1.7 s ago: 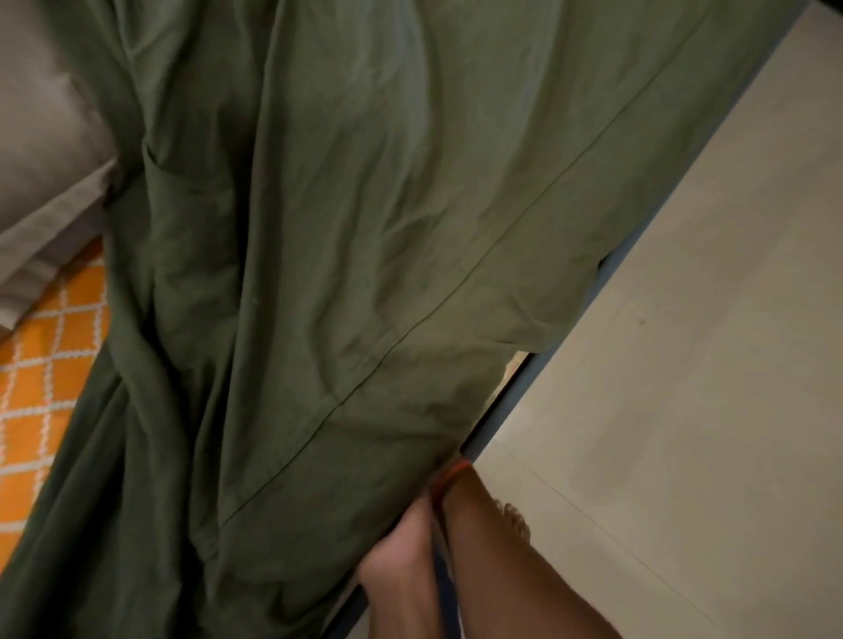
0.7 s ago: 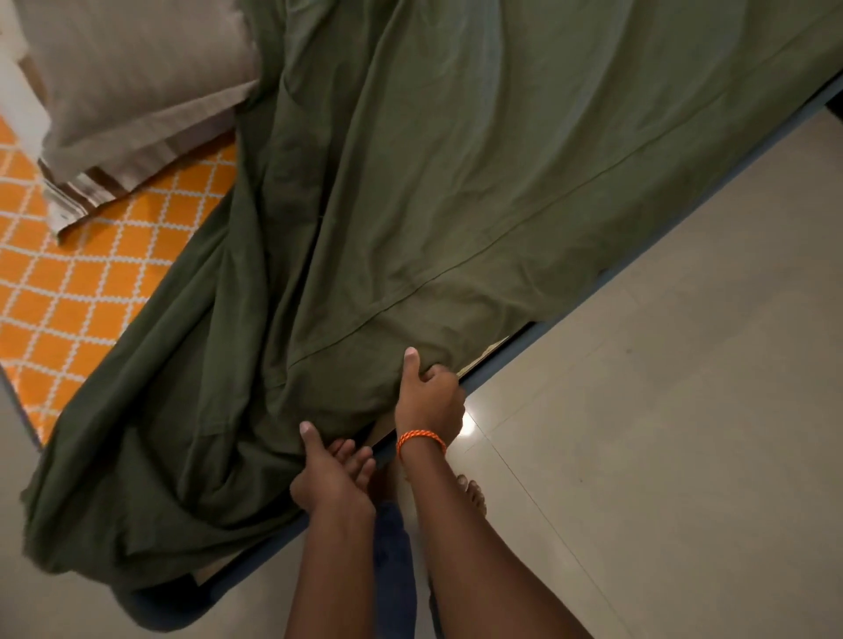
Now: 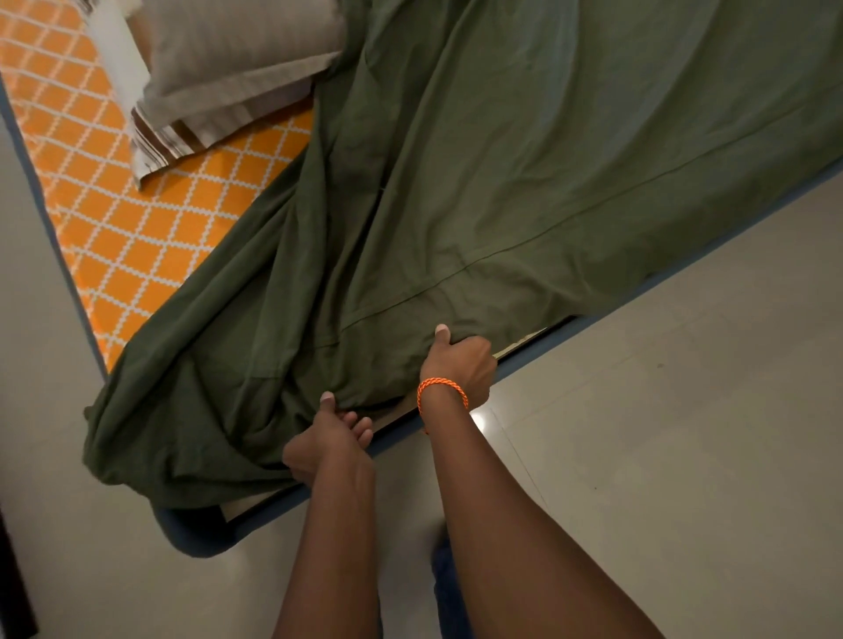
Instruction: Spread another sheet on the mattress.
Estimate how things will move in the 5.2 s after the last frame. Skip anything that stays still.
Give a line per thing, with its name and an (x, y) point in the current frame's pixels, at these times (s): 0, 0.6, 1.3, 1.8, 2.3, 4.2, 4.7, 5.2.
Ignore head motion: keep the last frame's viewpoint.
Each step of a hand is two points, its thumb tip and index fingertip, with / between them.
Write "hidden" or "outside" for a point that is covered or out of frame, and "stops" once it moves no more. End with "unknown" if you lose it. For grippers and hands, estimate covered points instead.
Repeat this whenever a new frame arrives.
olive green bed sheet: (474, 184) (448, 198) (415, 207) (368, 235) (271, 267) (417, 232) (417, 222) (425, 223)
left hand: (332, 390)/(347, 411) (325, 402)/(332, 408) (234, 415)/(266, 445) (142, 420)/(133, 421) outside/(31, 443) (275, 472)/(291, 454) (193, 491)/(221, 472) (174, 474)/(193, 446)
right hand: (447, 322)/(458, 344) (405, 341)/(411, 368) (414, 362)/(401, 387) (211, 417)/(221, 427) (173, 508)/(174, 472) (369, 431)/(359, 421) (361, 427)/(347, 428) (371, 418)/(363, 420)

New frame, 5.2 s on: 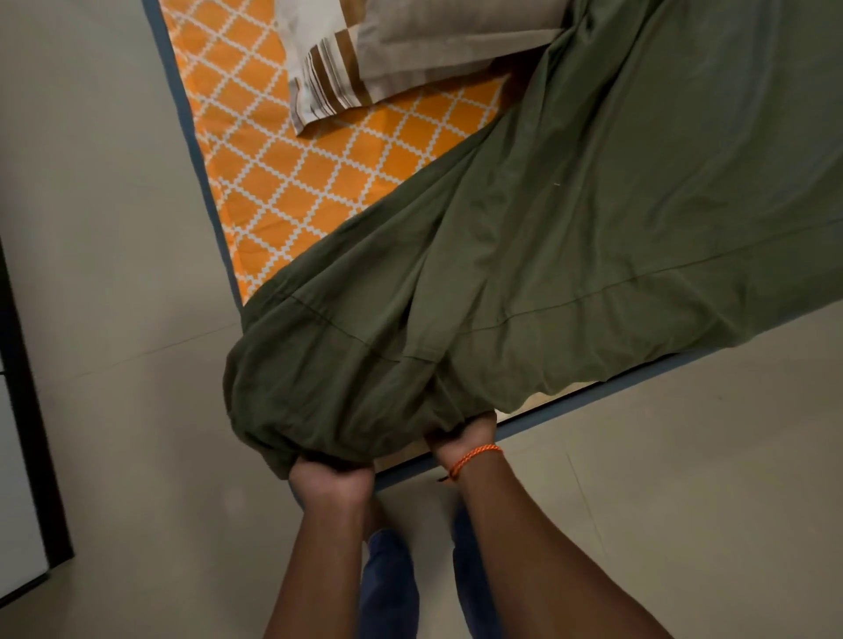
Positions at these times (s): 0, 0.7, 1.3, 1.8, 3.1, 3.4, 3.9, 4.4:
olive green bed sheet: (593, 224) (622, 177) (712, 156) stops
left hand: (309, 434)/(323, 408) (329, 291)/(291, 258) (216, 254)/(212, 243) outside outside outside outside outside
right hand: (476, 407)/(461, 406) (363, 296)/(353, 289) (258, 240)/(242, 231) outside outside outside outside outside

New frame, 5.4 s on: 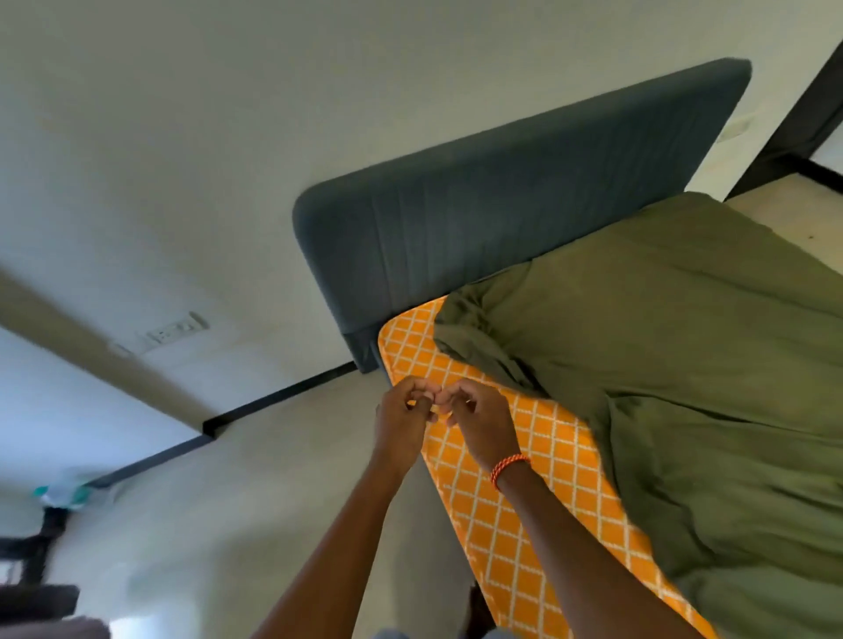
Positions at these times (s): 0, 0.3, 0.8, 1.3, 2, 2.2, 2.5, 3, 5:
olive green bed sheet: (698, 382) (698, 382) (698, 382) (578, 314) (555, 295) (535, 290) (501, 279) (476, 299) (443, 319)
left hand: (423, 396)/(439, 392) (439, 296)/(452, 298) (458, 282)/(463, 297) (477, 305)/(453, 320) (442, 296)/(440, 299) (425, 286)/(428, 294) (390, 282)/(396, 281) (363, 313)/(367, 307) (397, 354)/(381, 358)
right hand: (457, 401)/(441, 405) (483, 301)/(468, 301) (484, 306)/(476, 305) (454, 329)/(480, 328) (443, 310)/(444, 313) (439, 300)/(440, 304) (424, 298)/(437, 284) (408, 302)/(411, 284) (406, 342)/(400, 342)

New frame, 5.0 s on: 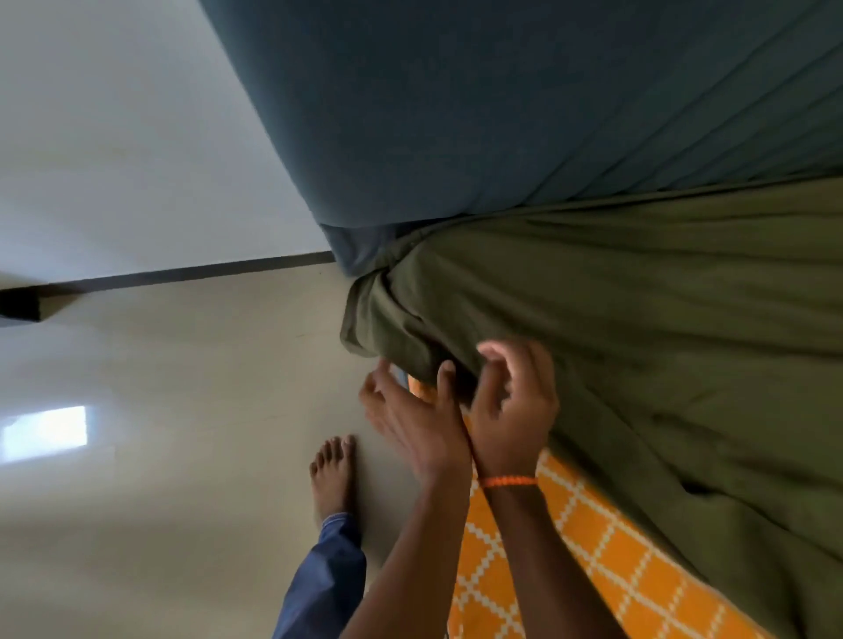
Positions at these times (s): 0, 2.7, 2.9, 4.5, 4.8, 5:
olive green bed sheet: (672, 356) (586, 400) (550, 365) hidden hidden hidden
right hand: (503, 357)/(484, 346) (376, 405)/(364, 409) (381, 401)/(377, 397) (420, 491)/(414, 439) unknown

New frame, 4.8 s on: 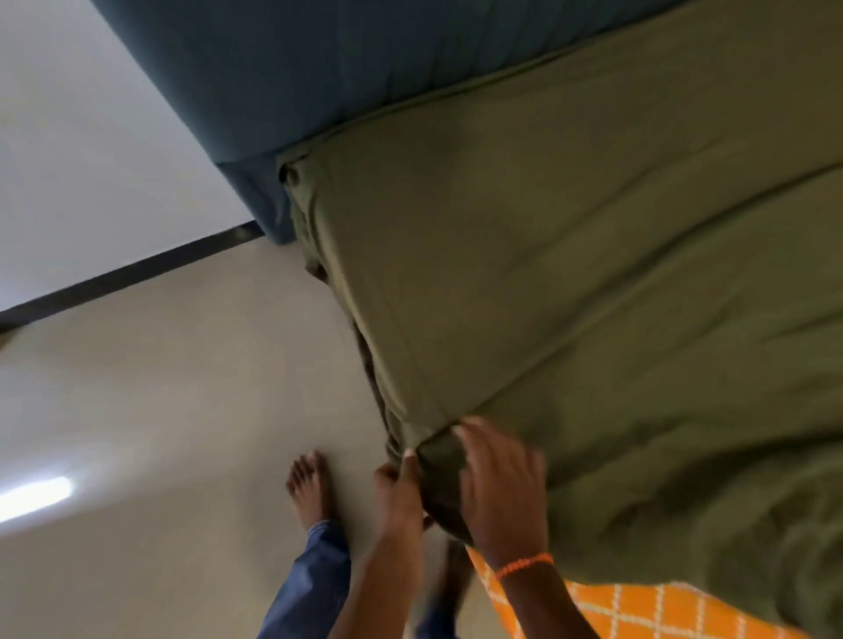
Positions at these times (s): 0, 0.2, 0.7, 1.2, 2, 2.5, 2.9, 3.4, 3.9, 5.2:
olive green bed sheet: hidden hidden (766, 419) (803, 489) (683, 514) (577, 449) (507, 355) (510, 352) (506, 339) (490, 360)

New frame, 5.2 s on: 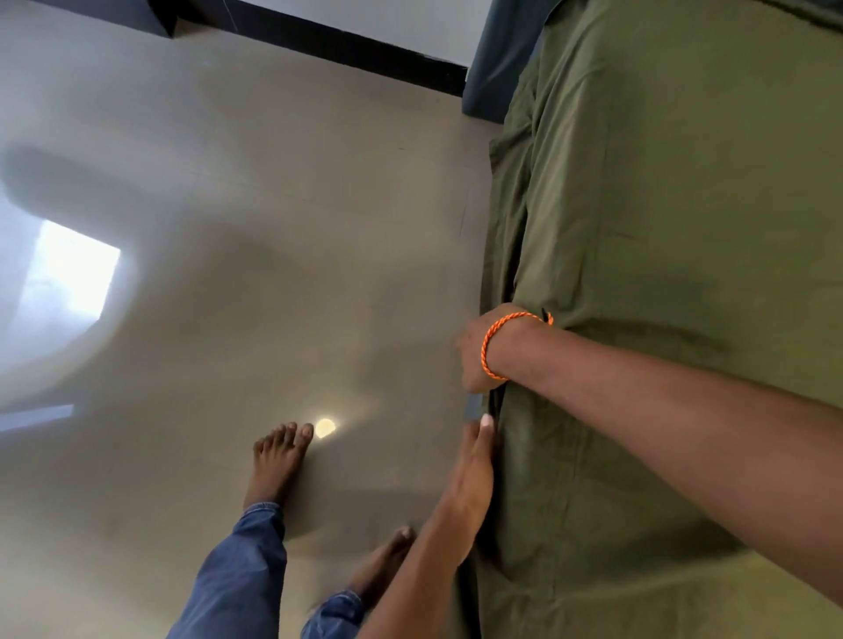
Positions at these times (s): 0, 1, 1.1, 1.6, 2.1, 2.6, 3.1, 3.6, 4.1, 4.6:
olive green bed sheet: (685, 277) (792, 273) (764, 257) (700, 158) (723, 123) (719, 106) (697, 112) (688, 210) (676, 241) (769, 255)
right hand: (474, 372)/(476, 364) (502, 307)/(500, 300) (503, 276)/(499, 269) (511, 224)/(511, 204) (525, 194)/(523, 196) (507, 175)/(504, 173) (512, 131)/(500, 139) (528, 104)/(523, 114) (534, 130)/(532, 124) (620, 198)/(646, 154)

